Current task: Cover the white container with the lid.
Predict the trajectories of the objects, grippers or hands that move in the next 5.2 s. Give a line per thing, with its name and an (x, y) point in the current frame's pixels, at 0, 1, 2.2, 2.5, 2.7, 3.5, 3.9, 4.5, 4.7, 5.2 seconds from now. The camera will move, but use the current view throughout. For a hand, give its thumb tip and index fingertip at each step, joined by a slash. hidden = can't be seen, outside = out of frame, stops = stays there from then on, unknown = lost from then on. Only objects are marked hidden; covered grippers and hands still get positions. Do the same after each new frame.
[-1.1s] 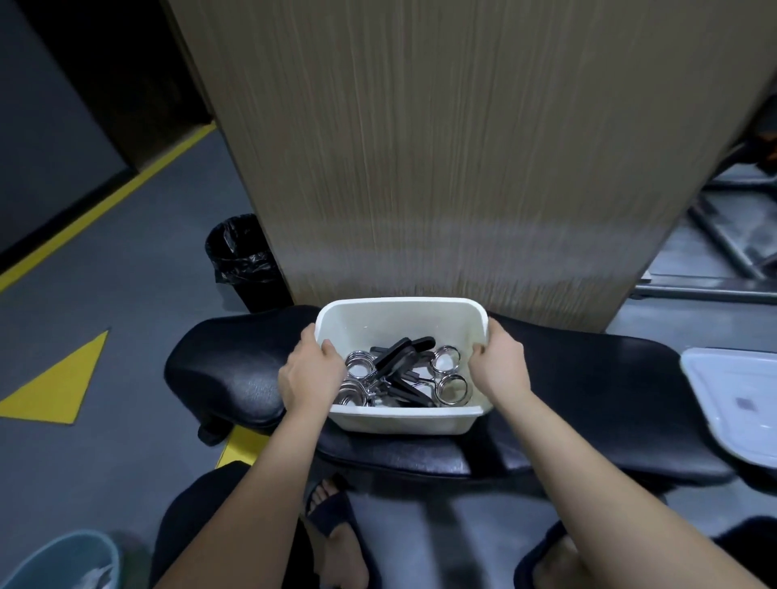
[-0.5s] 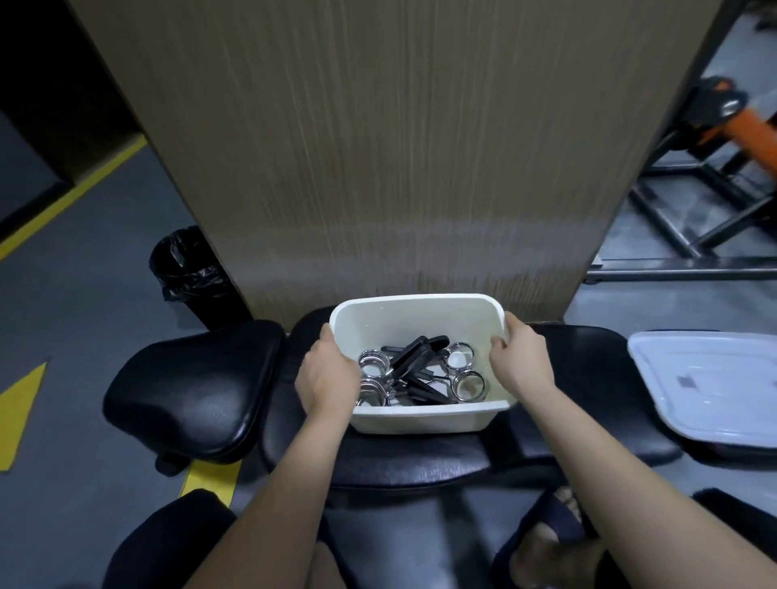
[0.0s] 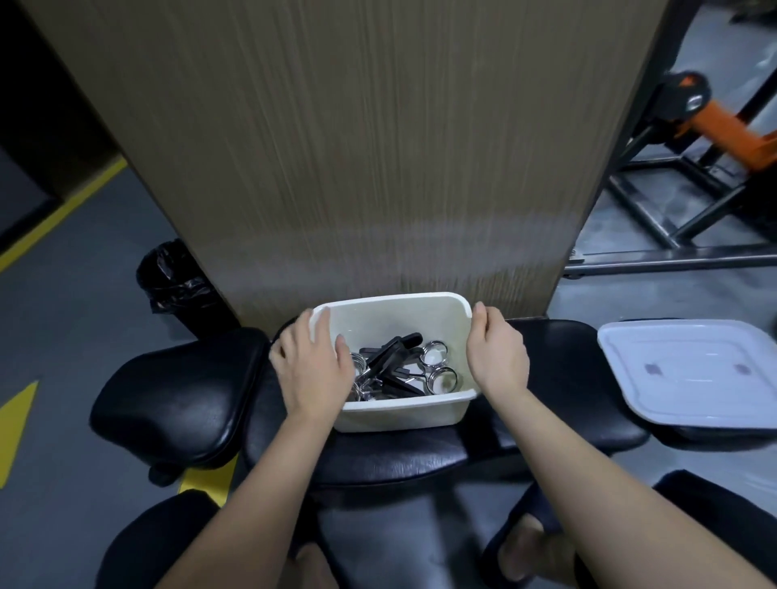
white plastic container: (395, 361) (393, 386) (393, 386) (393, 386) (393, 386) (393, 386) (392, 418) (391, 427) (388, 439) (353, 411)
pale plastic lid with gray handle: (694, 372) (690, 377) (376, 277) (382, 329) (389, 346) (383, 350) (386, 346) (385, 357) (381, 371) (343, 343)
left hand: (339, 345)/(325, 322) (528, 380)/(507, 343) (273, 307)/(258, 305) (304, 318)/(308, 348) (317, 335)/(306, 354) (311, 340)/(301, 349) (311, 338)/(302, 349) (310, 338)/(310, 365) (305, 347)/(307, 378) (275, 321)/(266, 358)
right hand: (484, 305)/(476, 326) (602, 413)/(609, 401) (473, 263)/(480, 294) (472, 307)/(481, 296) (472, 325)/(488, 326) (464, 330)/(477, 335) (466, 316)/(480, 339) (467, 323)/(482, 357) (469, 333)/(486, 367) (431, 314)/(449, 343)

